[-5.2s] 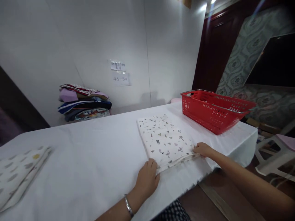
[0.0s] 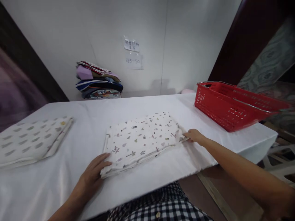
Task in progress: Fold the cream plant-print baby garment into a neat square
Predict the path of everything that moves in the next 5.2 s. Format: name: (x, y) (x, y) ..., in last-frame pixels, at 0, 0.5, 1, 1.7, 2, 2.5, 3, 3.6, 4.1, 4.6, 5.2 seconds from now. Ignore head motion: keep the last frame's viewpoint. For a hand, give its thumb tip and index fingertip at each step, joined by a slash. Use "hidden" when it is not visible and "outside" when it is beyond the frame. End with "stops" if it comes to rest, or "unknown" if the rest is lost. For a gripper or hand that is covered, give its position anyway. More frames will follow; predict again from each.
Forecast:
cream plant-print baby garment: (142, 139) (145, 132) (143, 82) (144, 122) (143, 122) (146, 121) (146, 122) (140, 122) (140, 125) stops
left hand: (102, 171)/(111, 163) (86, 129)/(86, 124) (102, 80)/(100, 76) (111, 138)/(111, 135) (106, 143)/(110, 135) (140, 135)/(141, 133) (139, 135)/(140, 137) (148, 139)/(150, 132) stops
right hand: (183, 134)/(187, 137) (195, 109)/(194, 107) unknown

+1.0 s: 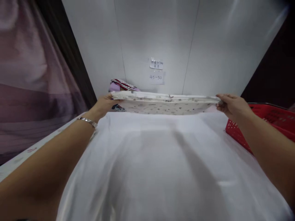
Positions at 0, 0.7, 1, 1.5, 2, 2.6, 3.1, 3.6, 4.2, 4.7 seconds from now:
cream plant-print baby garment: (165, 103) (160, 146) (159, 147) (162, 146) (163, 147) (156, 146) (155, 148) (155, 149) (156, 147) (157, 147)
left hand: (125, 101)/(124, 96) (123, 161)/(124, 157) (117, 167)/(123, 156) (154, 164)/(155, 161) (153, 164)/(153, 166) (163, 172)/(166, 161) (161, 172)/(165, 161) (160, 174)/(165, 161) (162, 174)/(165, 162) (161, 171)/(164, 161)

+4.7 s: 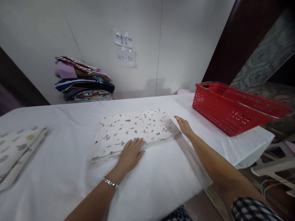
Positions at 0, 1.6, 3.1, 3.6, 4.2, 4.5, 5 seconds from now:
cream plant-print baby garment: (136, 131) (135, 131) (135, 131) (136, 131) (137, 131) (145, 131) (144, 131)
left hand: (143, 151)/(145, 142) (99, 150)/(92, 152) (100, 150)/(94, 150) (101, 147)/(94, 149) (96, 150)/(95, 152) (103, 153)/(98, 152) (98, 153)/(98, 156)
right hand: (177, 118)/(174, 118) (180, 134)/(179, 135) (182, 134)/(183, 136) (180, 132)/(183, 134) (181, 134)/(182, 137) (181, 133)/(184, 136) (158, 139)/(157, 136)

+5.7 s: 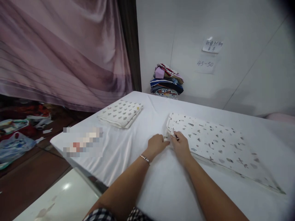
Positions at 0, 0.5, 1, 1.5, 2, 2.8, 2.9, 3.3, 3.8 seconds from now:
cream plant-print baby garment: (212, 144) (211, 143) (209, 141) (202, 138) (202, 138) (204, 143) (203, 146) (201, 147) (194, 149)
left hand: (168, 141)/(163, 142) (165, 137)/(163, 135) (165, 135)/(162, 134) (163, 136)/(160, 132) (181, 149)/(185, 147) (168, 150)/(178, 150) (168, 157)/(178, 154) (189, 136)/(185, 127) (185, 129)/(180, 121)
right hand: (172, 136)/(171, 135) (170, 140)/(166, 137) (169, 144)/(165, 138) (250, 174)/(244, 169) (237, 172)/(230, 161) (277, 191)/(256, 175) (282, 200)/(258, 180) (228, 149)/(225, 138) (214, 136)/(215, 130)

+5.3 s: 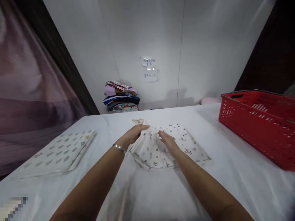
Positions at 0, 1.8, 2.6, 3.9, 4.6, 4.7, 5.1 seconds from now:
cream plant-print baby garment: (161, 147) (181, 144) (161, 151) (155, 149) (155, 153) (154, 154) (153, 154)
left hand: (151, 128)/(150, 130) (170, 140)/(164, 138) (147, 145)/(143, 141) (145, 170)/(141, 158) (128, 172)/(131, 158) (128, 173)/(130, 159) (128, 173)/(128, 159)

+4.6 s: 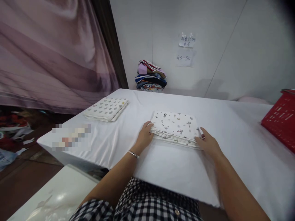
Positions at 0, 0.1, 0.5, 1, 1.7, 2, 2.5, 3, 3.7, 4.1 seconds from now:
left hand: (150, 134)/(154, 125) (150, 135)/(153, 126) (150, 135)/(151, 125) (149, 136)/(150, 128) (150, 137)/(149, 134) (149, 137)/(151, 135) (150, 133)/(151, 134) (150, 133)/(153, 131) (150, 134)/(150, 132) (151, 133)/(149, 132)
right hand: (196, 137)/(199, 128) (195, 136)/(198, 128) (194, 138)/(194, 134) (160, 133)/(158, 132) (157, 133)/(154, 131) (157, 134)/(153, 131) (153, 137)/(152, 132) (157, 131)/(154, 129) (155, 136)/(153, 134) (161, 138)/(159, 135)

